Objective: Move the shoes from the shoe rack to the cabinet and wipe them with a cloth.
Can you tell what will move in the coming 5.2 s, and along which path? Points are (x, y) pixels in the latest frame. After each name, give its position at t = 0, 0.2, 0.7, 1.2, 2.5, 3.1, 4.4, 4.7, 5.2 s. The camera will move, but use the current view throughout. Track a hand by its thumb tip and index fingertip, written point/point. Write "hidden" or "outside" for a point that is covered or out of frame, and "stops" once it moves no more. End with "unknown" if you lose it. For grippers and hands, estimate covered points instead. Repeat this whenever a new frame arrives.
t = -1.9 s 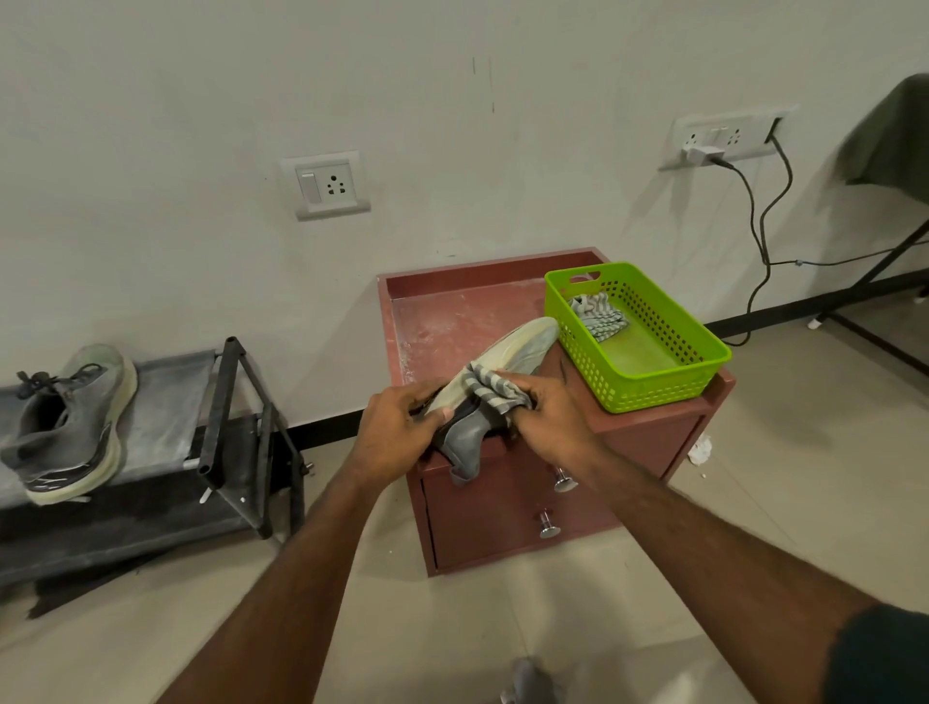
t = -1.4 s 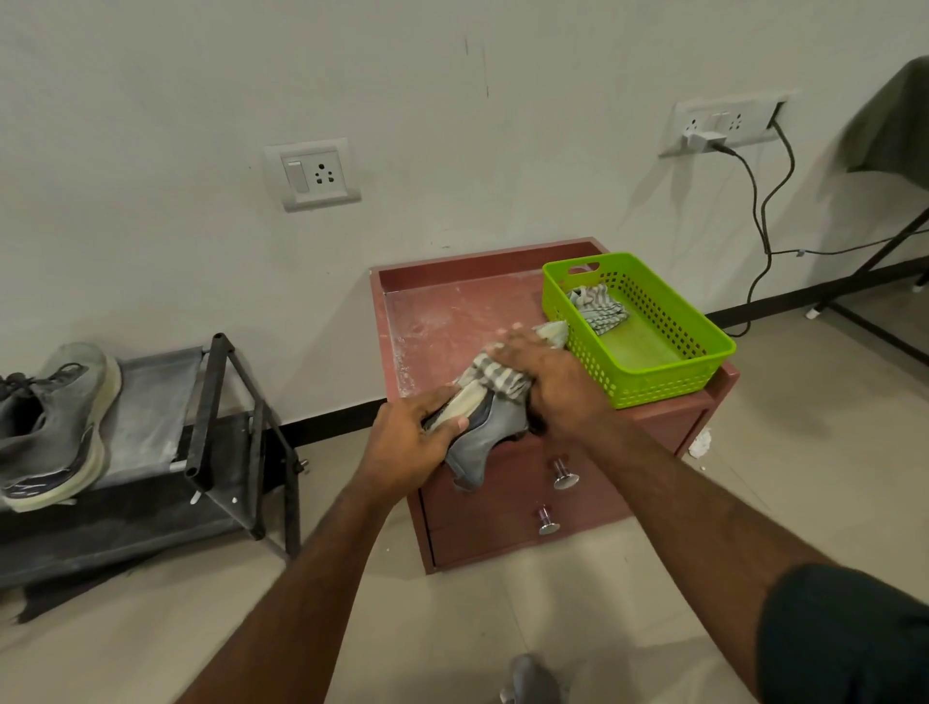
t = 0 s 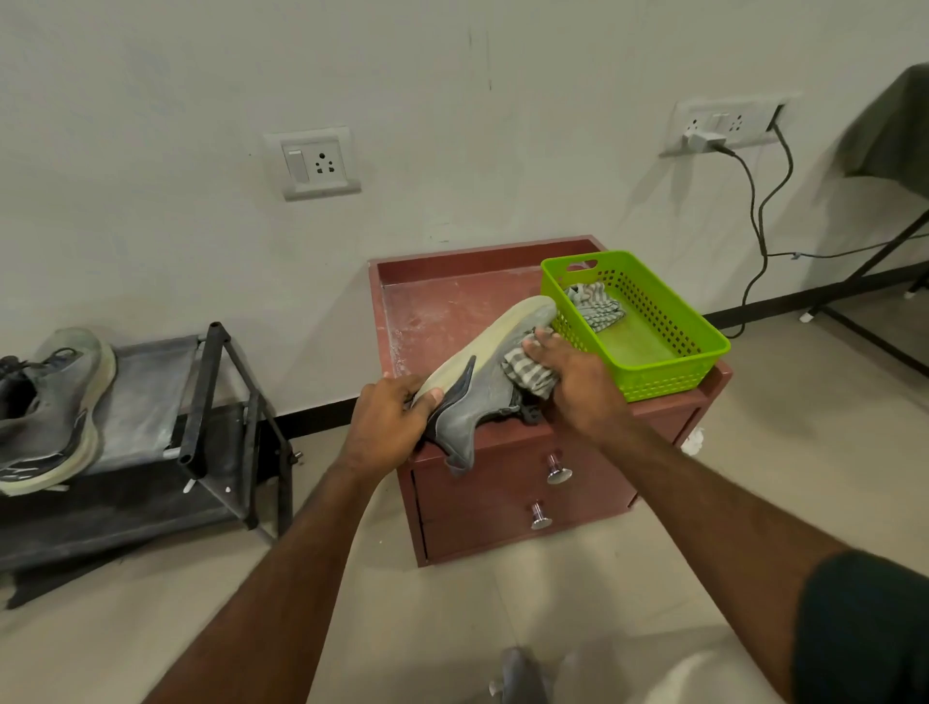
checkered cloth: (530, 369) (473, 406) (462, 419) (492, 396) (489, 433) (504, 388) (496, 351) (454, 383) (495, 360)
right hand: (556, 381)/(522, 346) (500, 409)/(456, 384) (484, 418)/(450, 398) (505, 406)/(471, 379) (501, 432)/(475, 407) (528, 392)/(494, 365) (513, 352)/(494, 327) (480, 396)/(449, 369) (534, 371)/(497, 333)

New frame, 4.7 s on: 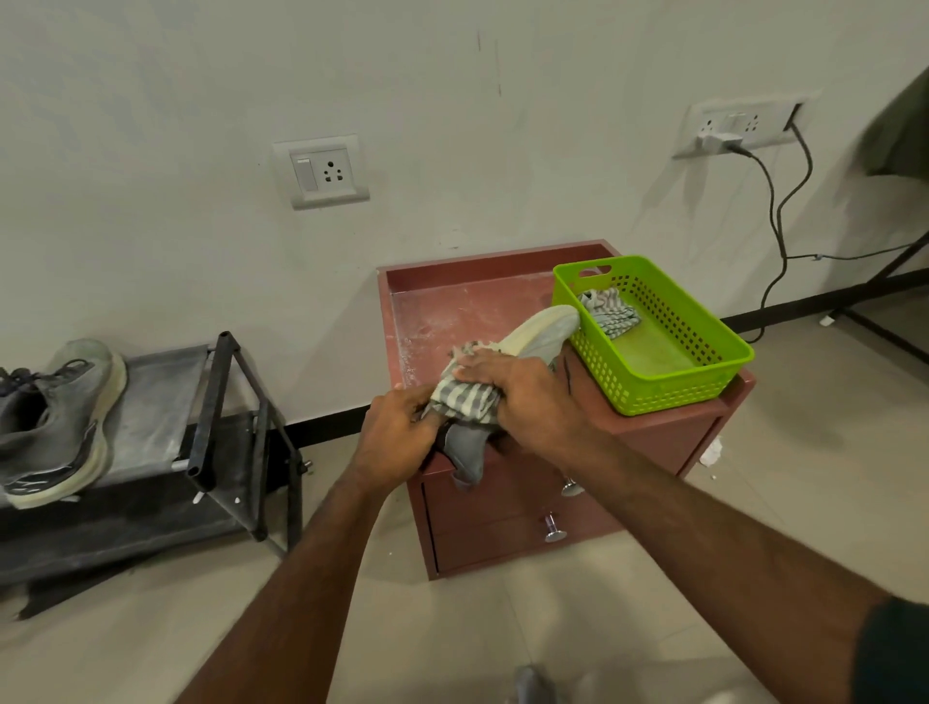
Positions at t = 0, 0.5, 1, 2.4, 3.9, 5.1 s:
grey sneaker with cream sole: (501, 377) (498, 393) (508, 368) (497, 411) stops
checkered cloth: (464, 395) (507, 370) (490, 406) (509, 422) (540, 358) (507, 395)
left hand: (441, 407)/(456, 404) (445, 398)/(455, 394) (476, 414)/(468, 369) (484, 462)/(473, 416) (481, 450)/(472, 402) (477, 442)/(468, 398)
right hand: (492, 408)/(460, 380) (547, 381)/(509, 343) (523, 416)/(480, 379) (546, 428)/(500, 389) (552, 365)/(546, 334) (517, 412)/(501, 377)

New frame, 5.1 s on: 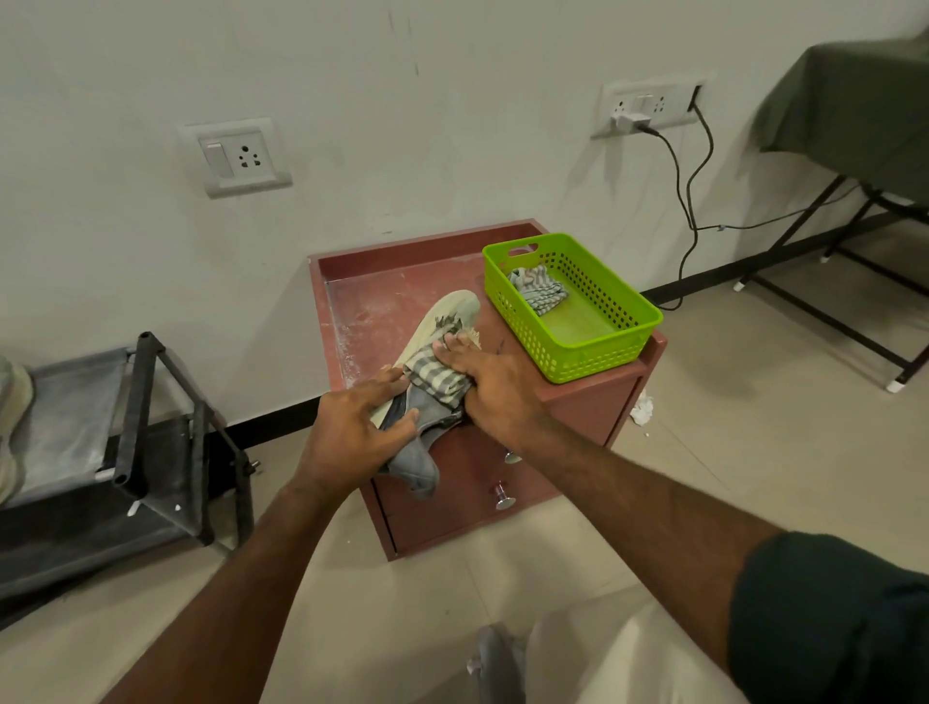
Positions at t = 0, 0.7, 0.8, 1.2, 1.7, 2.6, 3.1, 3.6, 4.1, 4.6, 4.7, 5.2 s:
grey sneaker with cream sole: (430, 386) (431, 385) (428, 381) (427, 380) (429, 385) (432, 384) (435, 381) (427, 384) (411, 366) (411, 367) (411, 367) (427, 375)
checkered cloth: (441, 370) (473, 338) (435, 386) (426, 379) (455, 333) (458, 331) (486, 307) (477, 368) (476, 349) (465, 349) (449, 356) (473, 326)
left hand: (414, 417)/(403, 377) (415, 416)/(403, 376) (417, 418)/(408, 375) (414, 413)/(414, 381) (417, 415)/(404, 375) (415, 415)/(403, 375) (415, 417)/(404, 377) (412, 411)/(400, 373) (388, 387)/(377, 360) (385, 387)/(378, 361) (385, 386)/(378, 363) (396, 343)/(385, 349)
right hand: (452, 386)/(435, 354) (474, 348)/(471, 319) (452, 389)/(431, 362) (446, 373)/(415, 348) (466, 339)/(455, 305) (473, 335)/(468, 308) (494, 326)/(493, 316) (476, 354)/(463, 337) (489, 355)/(470, 325) (464, 364)/(449, 326) (455, 374)/(434, 337) (498, 341)/(474, 305)

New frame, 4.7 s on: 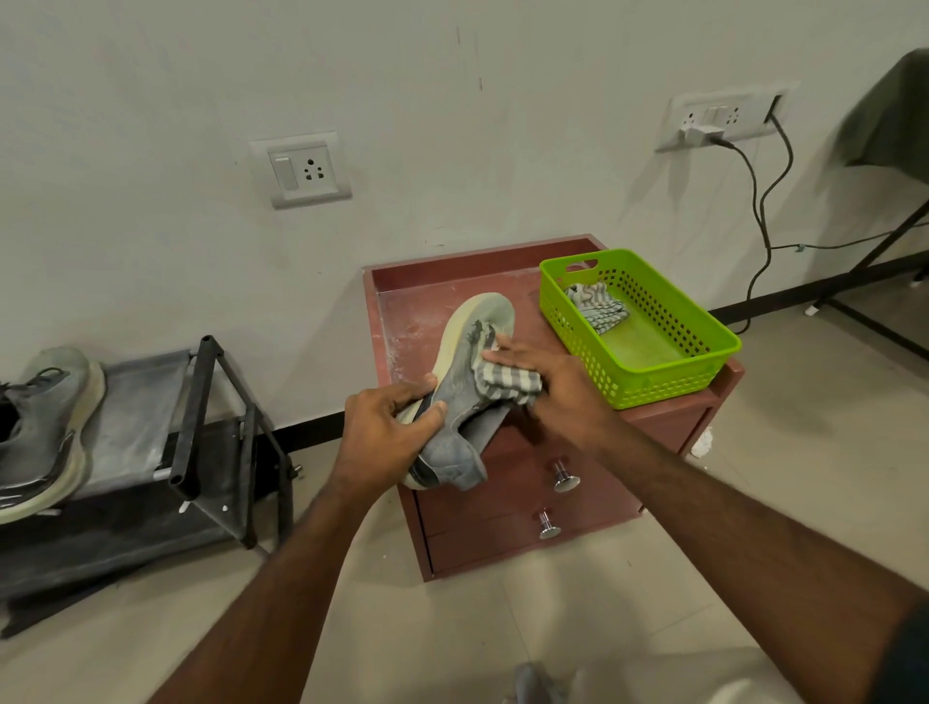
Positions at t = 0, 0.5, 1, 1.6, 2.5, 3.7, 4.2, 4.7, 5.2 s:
grey sneaker with cream sole: (464, 386) (480, 395) (468, 369) (462, 365) (459, 351) (461, 357) (467, 342) (467, 351) (471, 350)
checkered cloth: (504, 376) (530, 346) (520, 351) (531, 376) (492, 400) (441, 287) (472, 364) (501, 401) (497, 414)
left hand: (437, 405)/(430, 380) (451, 360)/(438, 366) (409, 350)/(408, 363) (488, 455)/(450, 399) (492, 437)/(441, 392) (480, 420)/(430, 402) (470, 419)/(434, 408) (465, 430)/(464, 347) (454, 435)/(464, 355)
right hand: (509, 396)/(489, 356) (557, 363)/(533, 324) (550, 384)/(544, 360) (550, 397)/(536, 392) (518, 426)/(481, 394) (465, 308)/(446, 298) (484, 373)/(458, 365) (538, 404)/(491, 395) (525, 414)/(484, 412)

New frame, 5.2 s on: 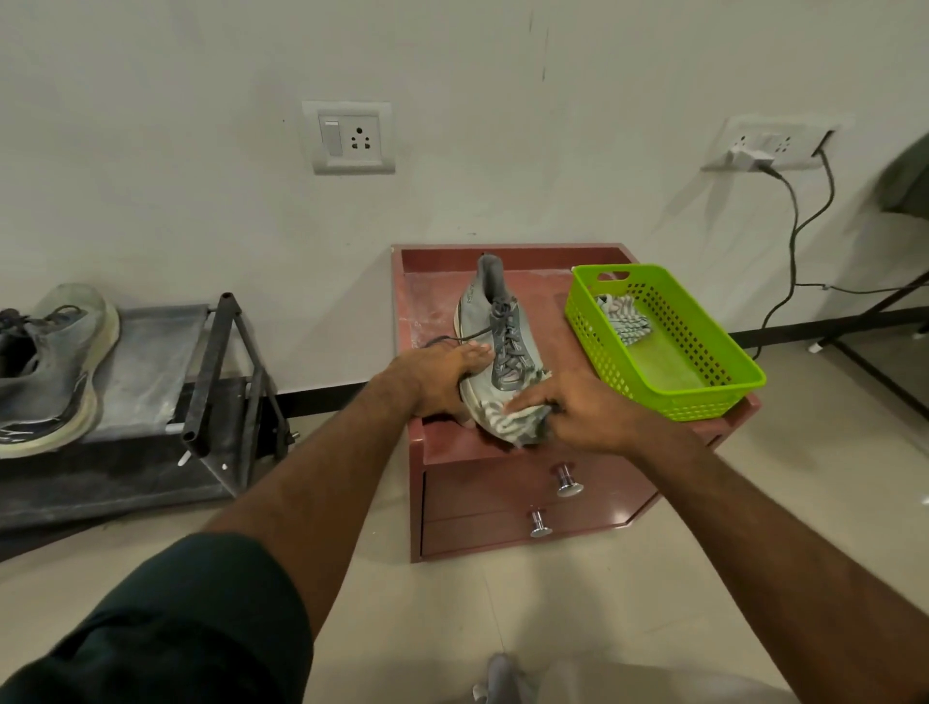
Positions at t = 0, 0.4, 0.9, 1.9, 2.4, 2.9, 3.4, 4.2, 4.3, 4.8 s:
checkered cloth: (521, 414) (503, 406) (548, 383) (556, 404) (537, 412) (525, 384) (525, 389) (534, 392) (542, 362) (564, 359)
left hand: (473, 428)/(490, 349) (484, 421)/(491, 346) (502, 419)/(492, 352) (507, 416)/(494, 347) (507, 415)/(494, 347) (506, 412)/(493, 345) (504, 409)/(494, 343) (505, 409)/(492, 344) (506, 408)/(493, 345) (503, 402)/(493, 343)
right hand: (549, 417)/(508, 410) (524, 417)/(484, 407) (577, 404)/(543, 374) (580, 429)/(545, 399) (577, 430)/(532, 401) (544, 403)/(512, 379) (546, 403)/(504, 384) (559, 394)/(528, 379) (559, 379)/(530, 354) (591, 377)/(567, 360)

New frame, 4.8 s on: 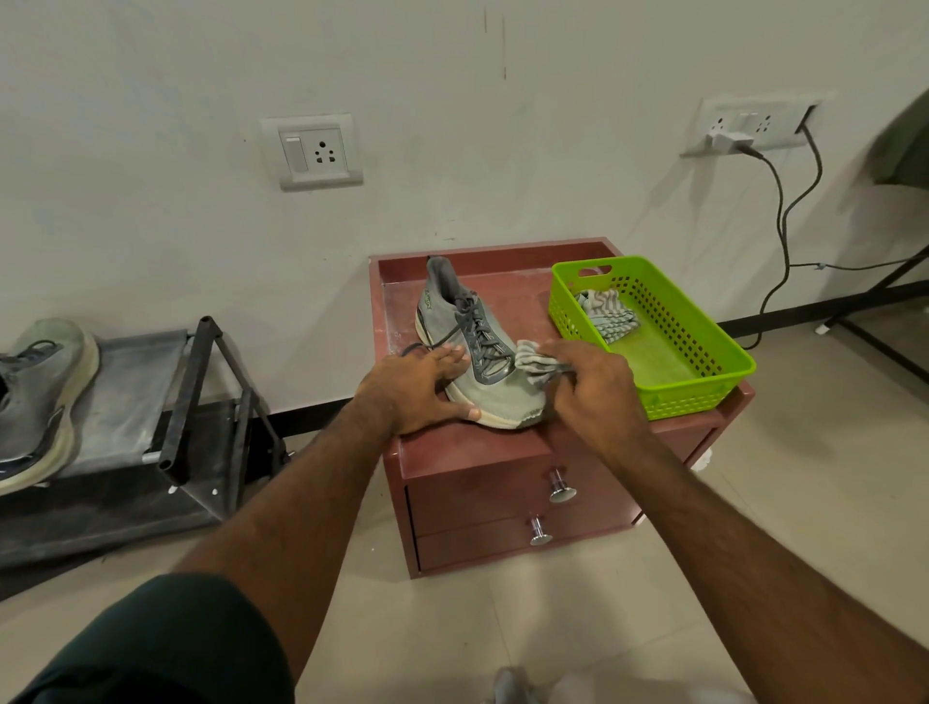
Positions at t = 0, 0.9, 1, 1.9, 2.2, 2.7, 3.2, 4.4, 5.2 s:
grey sneaker with cream sole: (473, 348) (470, 345) (472, 345) (470, 358) (472, 311) (490, 320) (511, 312) (501, 310) (501, 310)
grey sneaker with cream sole: (36, 404) (36, 404) (36, 404) (36, 404) (36, 404) (36, 404) (36, 404) outside (325, 304)
checkered cloth: (539, 361) (552, 349) (538, 375) (530, 367) (571, 337) (573, 353) (554, 385) hidden (551, 411)
left hand: (481, 410)/(469, 350) (479, 404)/(469, 349) (478, 405)/(470, 349) (427, 340)/(448, 294) (445, 300)/(444, 259) (515, 334)/(495, 312) (524, 357)/(527, 319) outside (306, 335)/(285, 347)
right hand: (567, 378)/(542, 362) (570, 368)/(550, 348) (563, 388)/(534, 359) (558, 389)/(532, 357) (588, 369)/(577, 324) (597, 403)/(592, 378) (562, 405)/(559, 404) (18, 463)/(22, 453) (373, 354)/(359, 314)

